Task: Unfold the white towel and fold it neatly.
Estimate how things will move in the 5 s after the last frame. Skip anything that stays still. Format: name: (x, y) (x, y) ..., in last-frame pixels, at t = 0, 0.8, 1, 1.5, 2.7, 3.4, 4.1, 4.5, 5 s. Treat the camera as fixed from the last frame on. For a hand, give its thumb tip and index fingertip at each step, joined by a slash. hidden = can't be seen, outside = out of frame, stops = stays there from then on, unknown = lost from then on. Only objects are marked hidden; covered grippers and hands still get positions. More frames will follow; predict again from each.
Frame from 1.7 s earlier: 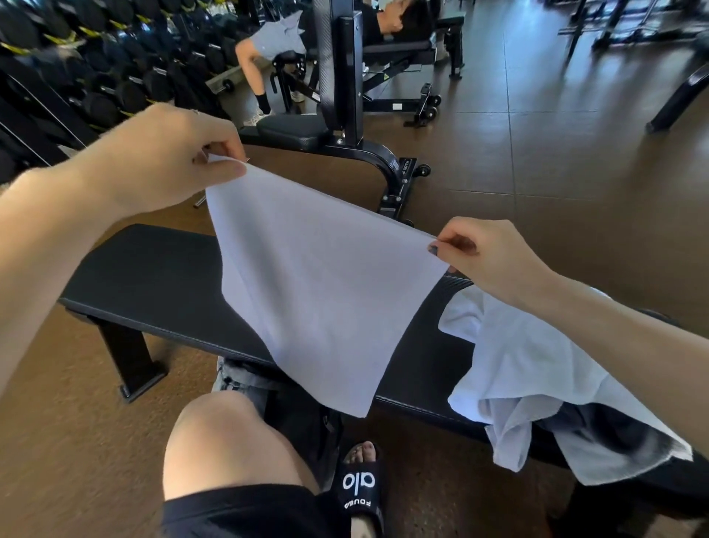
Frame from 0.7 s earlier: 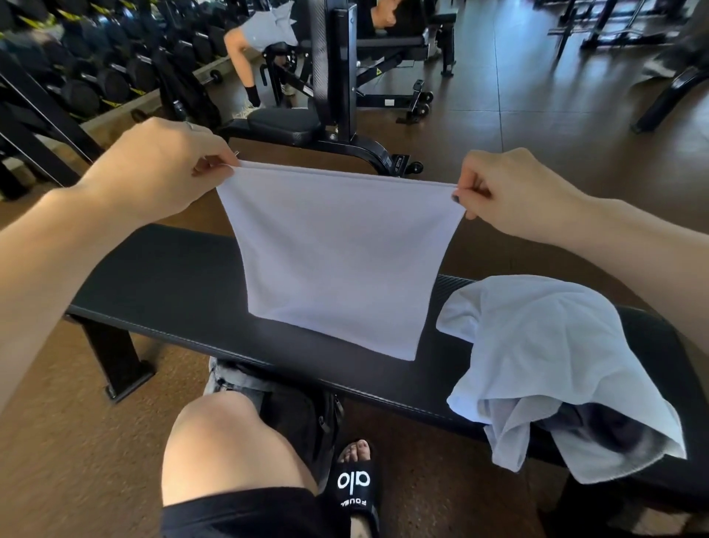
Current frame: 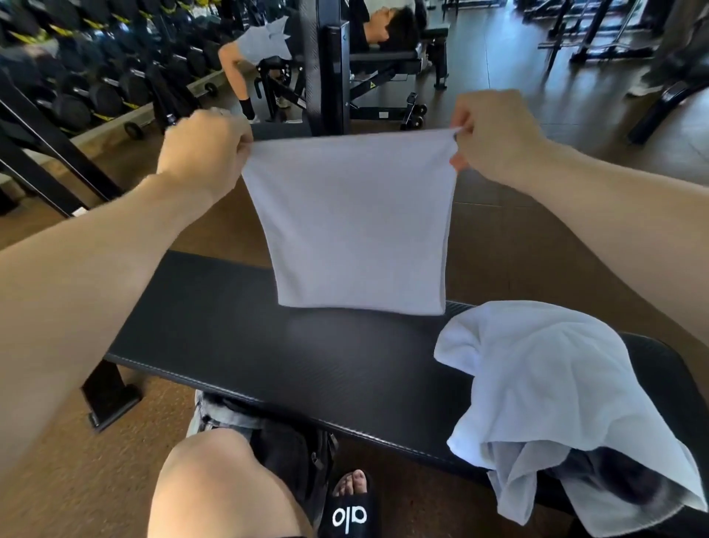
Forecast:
small white towel: (357, 222) (351, 338) (345, 343) (342, 350) (341, 346) (341, 346) (343, 347) (312, 340) (301, 346)
left hand: (238, 142)/(241, 143) (211, 379)/(233, 373) (210, 395)/(224, 386) (220, 408)/(232, 393) (433, 396)/(418, 400) (436, 403)/(425, 399) (403, 415)/(394, 411) (278, 374)/(269, 396) (226, 378)/(237, 385)
right hand: (471, 137)/(457, 138) (418, 399)/(413, 403) (413, 415)/(405, 416) (405, 437)/(400, 433) (428, 316)/(447, 323) (447, 298)/(450, 304) (447, 279)/(432, 274) (353, 249)/(350, 244) (314, 262)/(316, 265)

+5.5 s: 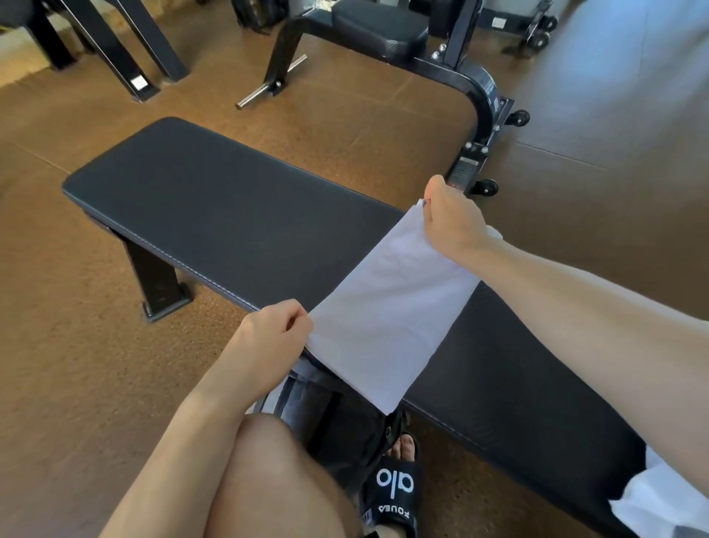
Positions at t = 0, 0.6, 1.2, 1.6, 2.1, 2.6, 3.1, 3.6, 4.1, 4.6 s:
small white towel: (397, 305) (397, 303) (397, 307) (394, 305) (392, 305) (409, 296) (453, 331) (469, 331) (448, 319) (446, 319)
left hand: (301, 317)/(306, 337) (297, 317)/(299, 335) (299, 318)/(301, 337) (296, 318)/(298, 336) (297, 323)/(289, 332) (299, 330)/(296, 325) (375, 396)/(380, 414) (434, 282)/(438, 236) (395, 227)/(394, 223) (396, 232)/(378, 216)
right hand: (429, 199)/(434, 202) (442, 205)/(435, 204) (420, 200)/(421, 204) (423, 200)/(423, 204) (426, 198)/(424, 189) (368, 436)/(371, 354) (504, 435)/(484, 402) (459, 480)/(458, 400) (453, 395)/(460, 340) (449, 390)/(456, 333)

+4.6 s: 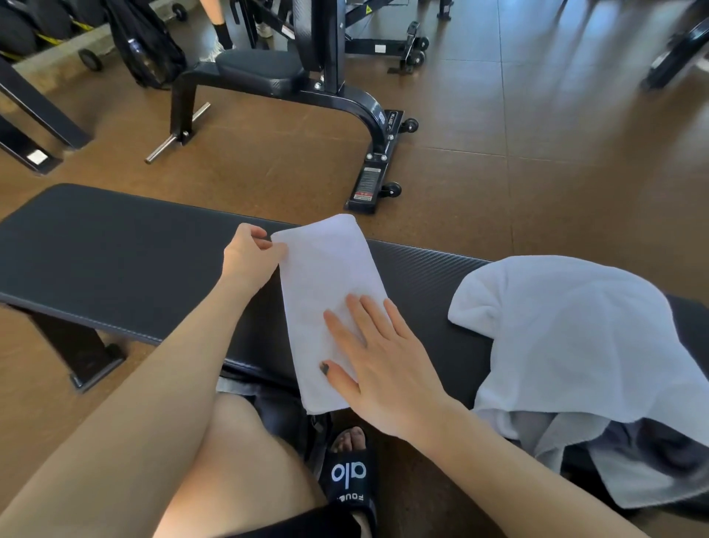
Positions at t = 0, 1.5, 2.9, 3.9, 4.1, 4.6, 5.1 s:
small white towel: (332, 305) (338, 307) (331, 304) (330, 294) (328, 288) (324, 276) (326, 268)
left hand: (280, 242)/(264, 233) (324, 418)/(343, 372) (296, 326)/(299, 342) (331, 377)/(318, 336) (316, 347)/(320, 314) (297, 281)/(289, 272) (304, 303)/(316, 286)
right hand: (328, 361)/(333, 313) (382, 422)/(366, 350) (373, 306)/(387, 330) (374, 350)/(370, 323) (369, 321)/(365, 307) (358, 267)/(366, 258) (359, 283)/(362, 275)

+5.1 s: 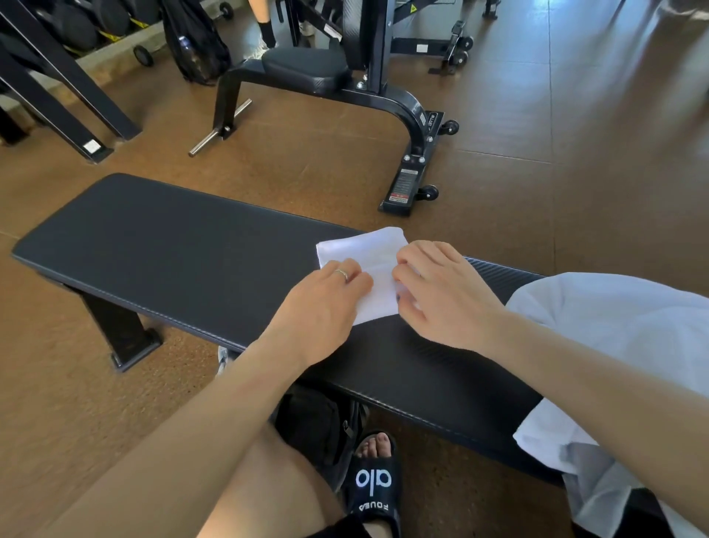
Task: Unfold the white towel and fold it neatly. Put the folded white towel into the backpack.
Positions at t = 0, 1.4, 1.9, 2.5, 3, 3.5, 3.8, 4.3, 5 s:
small white towel: (371, 272) (358, 304) (324, 324) (299, 314) (261, 341) (204, 387) (231, 432) hidden hidden
gray backpack: (319, 424) (319, 424) (319, 424) (319, 424) (275, 448) (266, 474) (268, 444) (275, 420) (281, 418)
left hand: (346, 306)/(360, 289) (329, 290)/(311, 300) (307, 304)/(289, 288) (243, 364)/(254, 376) (250, 424)/(262, 391) (192, 515)/(222, 489) (172, 525)/(200, 502) (192, 501)/(203, 495) (215, 484)/(228, 473)
right hand: (405, 290)/(407, 282) (392, 274)/(394, 280) (335, 317)/(328, 284) (296, 315)/(318, 319) (267, 337)/(277, 333) (210, 387)/(234, 383) (244, 442)/(255, 419) (234, 441)/(238, 429) (267, 465)/(273, 466)

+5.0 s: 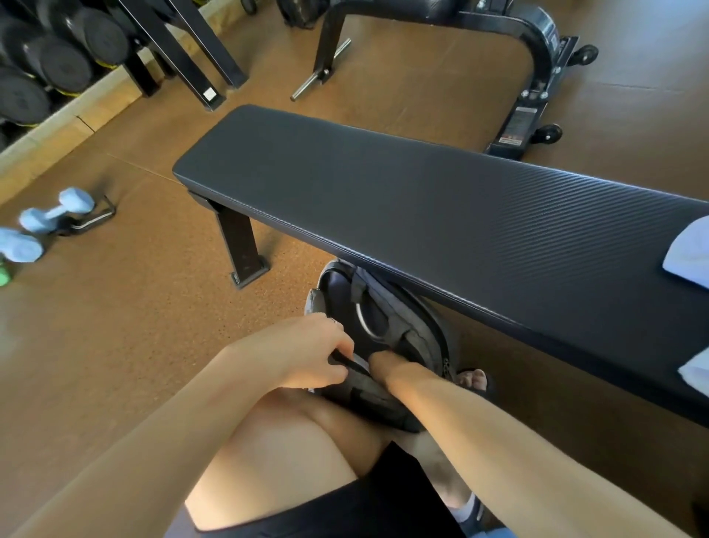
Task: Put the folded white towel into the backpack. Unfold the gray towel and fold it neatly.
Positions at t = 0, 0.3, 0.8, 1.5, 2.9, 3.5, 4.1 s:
long white towel: (691, 255) (691, 255) outside outside (598, 138) outside (480, 209)
gray backpack: (382, 338) (385, 360) (342, 333) stops
left hand: (346, 365)/(353, 361) (356, 335)/(366, 324) (653, 279)/(673, 237) outside (473, 25)/(458, 47) outside (340, 226)/(341, 224)
right hand: (372, 372)/(375, 376) (383, 328)/(380, 338) outside outside outside outside (555, 306)/(551, 306)

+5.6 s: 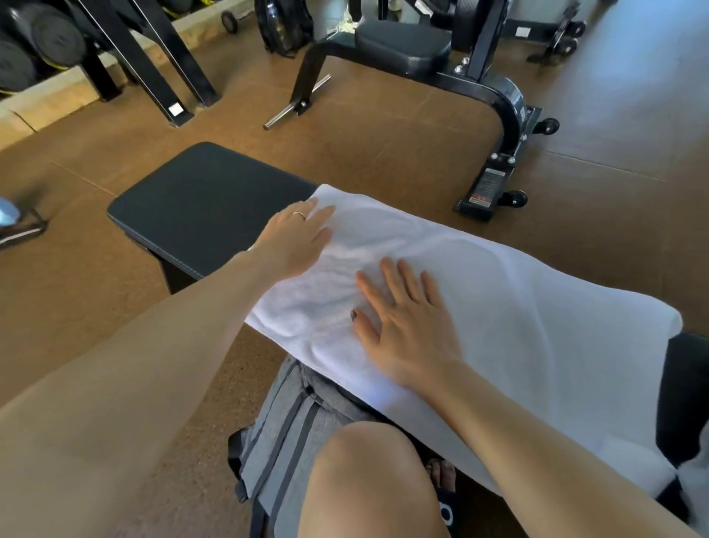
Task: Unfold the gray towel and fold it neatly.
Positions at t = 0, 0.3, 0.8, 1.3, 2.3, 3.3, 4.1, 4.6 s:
long white towel: (465, 322) (467, 321) (446, 332) (436, 319) (469, 339) (494, 356) (474, 349) (441, 334)
gray towel: (698, 477) (698, 477) (698, 477) (698, 477) (698, 477) outside outside outside
left hand: (326, 226)/(331, 203) (339, 209)/(331, 188) (383, 197)/(374, 175) (683, 500)/(646, 442) (693, 532)/(676, 514) outside/(675, 502) outside/(647, 496) (543, 336)/(528, 275)
right hand: (359, 311)/(362, 268) (359, 310)/(362, 271) (396, 284)/(395, 251) (691, 327)/(685, 303) (699, 325)/outside outside (700, 468)/(669, 417) (596, 326)/(603, 292)

